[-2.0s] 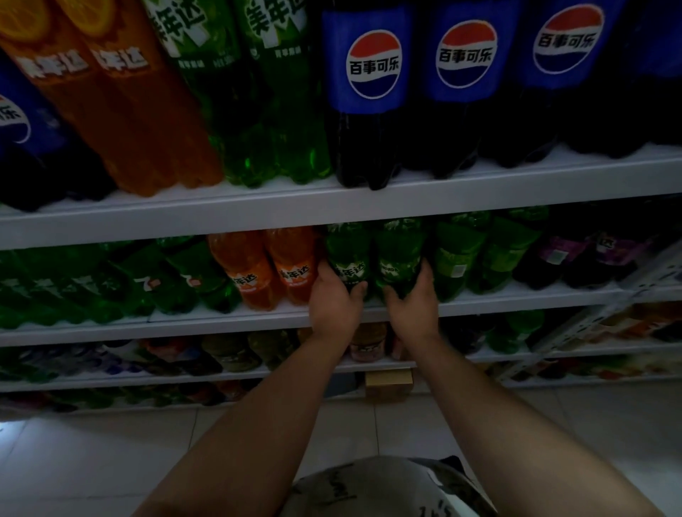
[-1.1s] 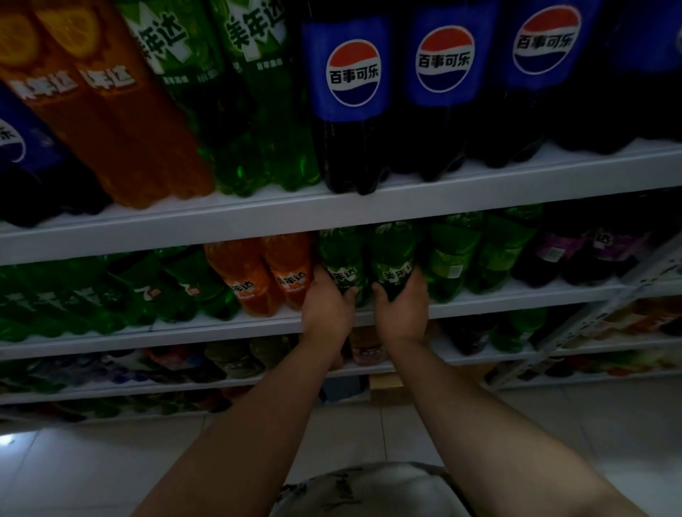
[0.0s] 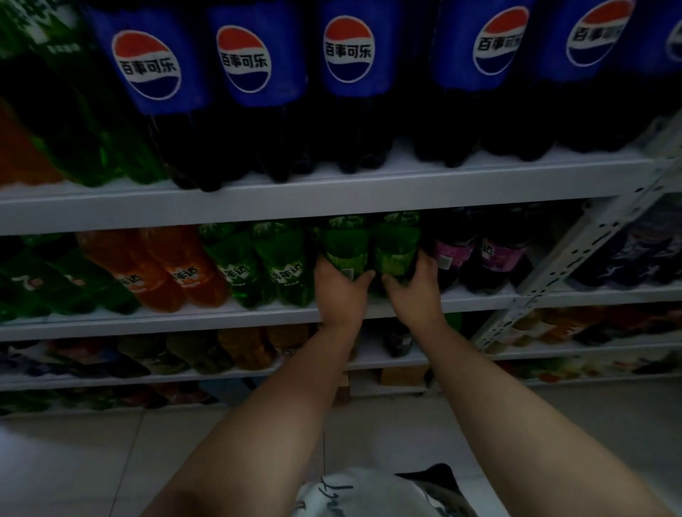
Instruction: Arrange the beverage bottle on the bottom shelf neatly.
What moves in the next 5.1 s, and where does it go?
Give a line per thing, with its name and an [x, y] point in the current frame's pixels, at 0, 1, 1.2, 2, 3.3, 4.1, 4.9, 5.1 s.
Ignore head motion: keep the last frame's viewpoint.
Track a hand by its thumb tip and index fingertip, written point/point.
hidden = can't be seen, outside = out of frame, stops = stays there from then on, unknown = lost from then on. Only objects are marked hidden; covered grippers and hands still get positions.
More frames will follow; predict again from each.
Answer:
left hand: [376, 269]/[332, 250] [375, 265]/[332, 237] [376, 257]/[335, 242] [367, 266]/[330, 241] [364, 277]/[334, 250] [365, 289]/[323, 272] [363, 293]/[331, 259] [367, 290]/[329, 265]
right hand: [384, 273]/[407, 242] [384, 271]/[411, 240] [382, 269]/[413, 244] [381, 272]/[406, 240] [381, 285]/[411, 253] [377, 293]/[414, 259] stops

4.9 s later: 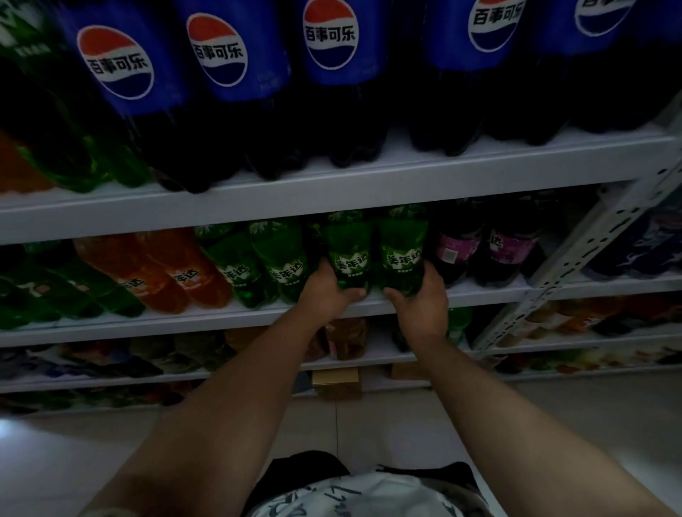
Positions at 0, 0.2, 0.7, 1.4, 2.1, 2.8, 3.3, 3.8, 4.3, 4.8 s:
grape Mirinda bottle with purple label: [509, 243] [509, 243] [509, 243] [509, 243] [509, 243] [507, 242] [505, 244] [507, 245] [502, 245] [496, 247]
left hand: [366, 289]/[333, 256] [371, 287]/[331, 262] [368, 281]/[332, 264] [377, 355]/[370, 343] [466, 282]/[441, 264] [482, 247]/[442, 223] [493, 246]/[439, 238] [478, 253]/[436, 234] [487, 243]/[437, 231] [487, 253]/[436, 236]
right hand: [386, 288]/[418, 257] [384, 288]/[419, 259] [384, 276]/[420, 248] [470, 368]/[470, 358] [507, 272]/[538, 249] [496, 265]/[518, 228] [492, 261]/[517, 229] [497, 261]/[525, 224] [503, 271]/[530, 227] [487, 266]/[515, 231]

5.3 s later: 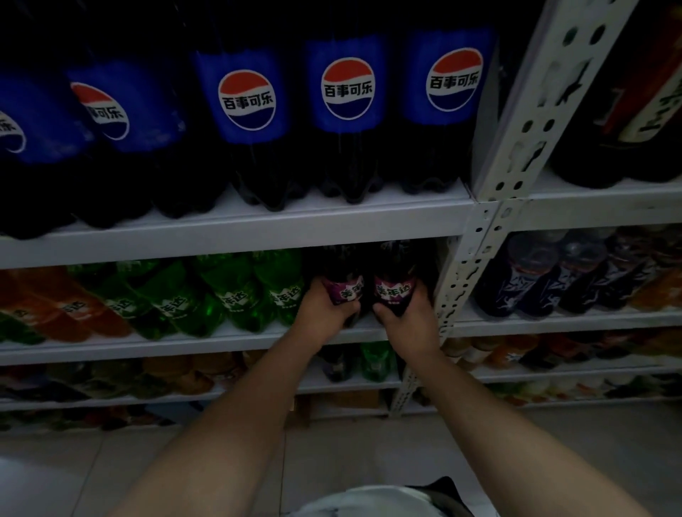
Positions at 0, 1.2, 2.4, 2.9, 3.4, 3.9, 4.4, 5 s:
grape Mirinda bottle with purple label: [343, 284] [346, 287] [352, 222] hidden hidden hidden hidden hidden
grape Mirinda bottle with purple label: [394, 284] [397, 284] [419, 225] hidden hidden hidden hidden hidden
small black Pepsi bottle: [338, 362] [338, 362] [334, 356] [332, 347] [334, 353] [335, 355] [338, 355] [339, 351]
small green 7Up bottle: [376, 360] [376, 360] [377, 353] [372, 347] [373, 346] [373, 348] [371, 349] [370, 353]
left hand: [358, 300]/[333, 275] [359, 316]/[329, 286] [345, 378]/[321, 362] [348, 375]/[326, 350] [345, 379]/[325, 354] [348, 383]/[330, 356] [349, 381]/[331, 358] [354, 377]/[327, 353]
right hand: [374, 302]/[406, 272] [371, 304]/[407, 275] [365, 375]/[381, 354] [364, 370]/[378, 348] [360, 372]/[383, 346] [359, 371]/[379, 348] [357, 374]/[376, 347] [356, 379]/[377, 348]

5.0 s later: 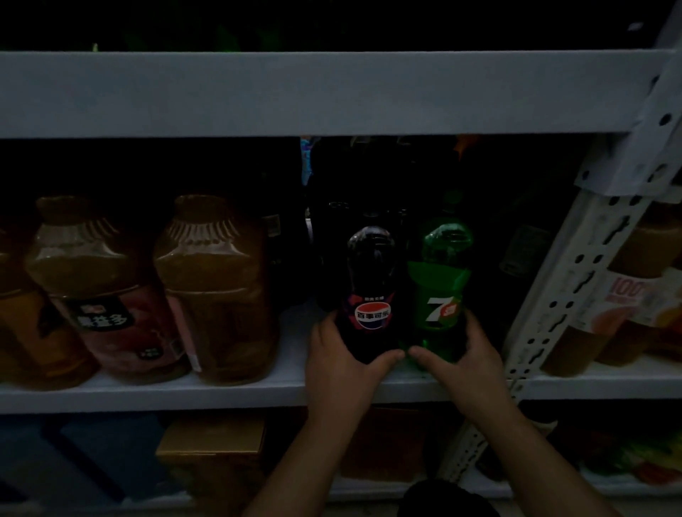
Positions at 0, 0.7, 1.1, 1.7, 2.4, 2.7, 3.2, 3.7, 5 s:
small green 7Up bottle: [440, 290] [426, 312] [426, 312] [426, 312] hidden hidden hidden hidden hidden
peach juice bottle with pink label: [216, 292] [227, 286] [255, 287] [242, 285] [272, 298] stops
orange juice bottle with orange label: [30, 309] [30, 309] [30, 309] [30, 309] [30, 309] [7, 285] outside outside outside
left hand: [402, 352]/[344, 308] [194, 359]/[173, 319] [175, 354]/[173, 302] [223, 319]/[184, 284] [28, 324]/outside [58, 316]/outside [44, 318]/outside outside outside
right hand: [411, 349]/[447, 296] [214, 339]/[254, 292] [189, 358]/[292, 278] [227, 347]/[258, 280] [223, 351]/[267, 322] [111, 381]/[149, 358] [57, 394]/[68, 389] outside/[21, 303] outside/[13, 292]

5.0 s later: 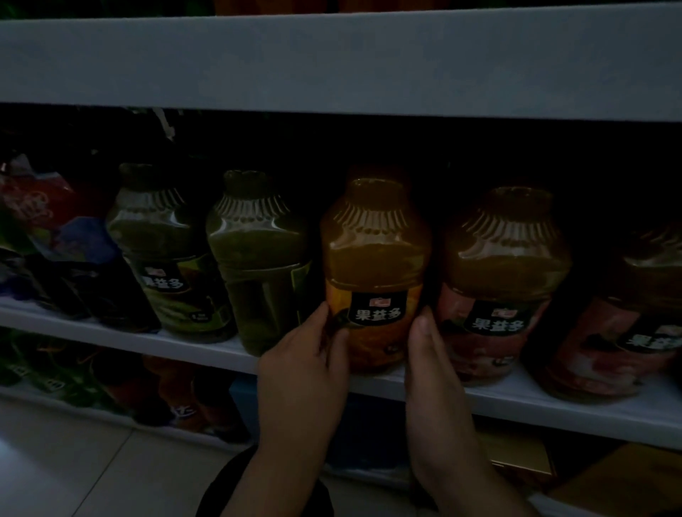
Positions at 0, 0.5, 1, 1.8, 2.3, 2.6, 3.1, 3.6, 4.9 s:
orange juice bottle with orange label: [376, 277] [349, 291] [349, 291] [349, 291] [349, 291] [349, 291] [349, 291] [349, 291] hidden
green kiwi juice bottle: [261, 263] [261, 263] [263, 263] [266, 262] [277, 263] [270, 264] [262, 269] [252, 274] [102, 205]
left hand: [348, 328]/[335, 293] [308, 316]/[291, 283] [320, 279]/[217, 243] [311, 316]/[220, 272] [270, 316]/[237, 273] [278, 331]/[232, 306] [256, 331]/[237, 304] [311, 342]/[214, 310] [44, 257]/[4, 236]
right hand: [426, 328]/[424, 284] [396, 345]/[403, 306] [407, 355]/[400, 321] [311, 324]/[306, 295] [320, 322]/[311, 297] [256, 196]/[260, 146] [217, 143]/[256, 141] [214, 143]/[248, 150] outside

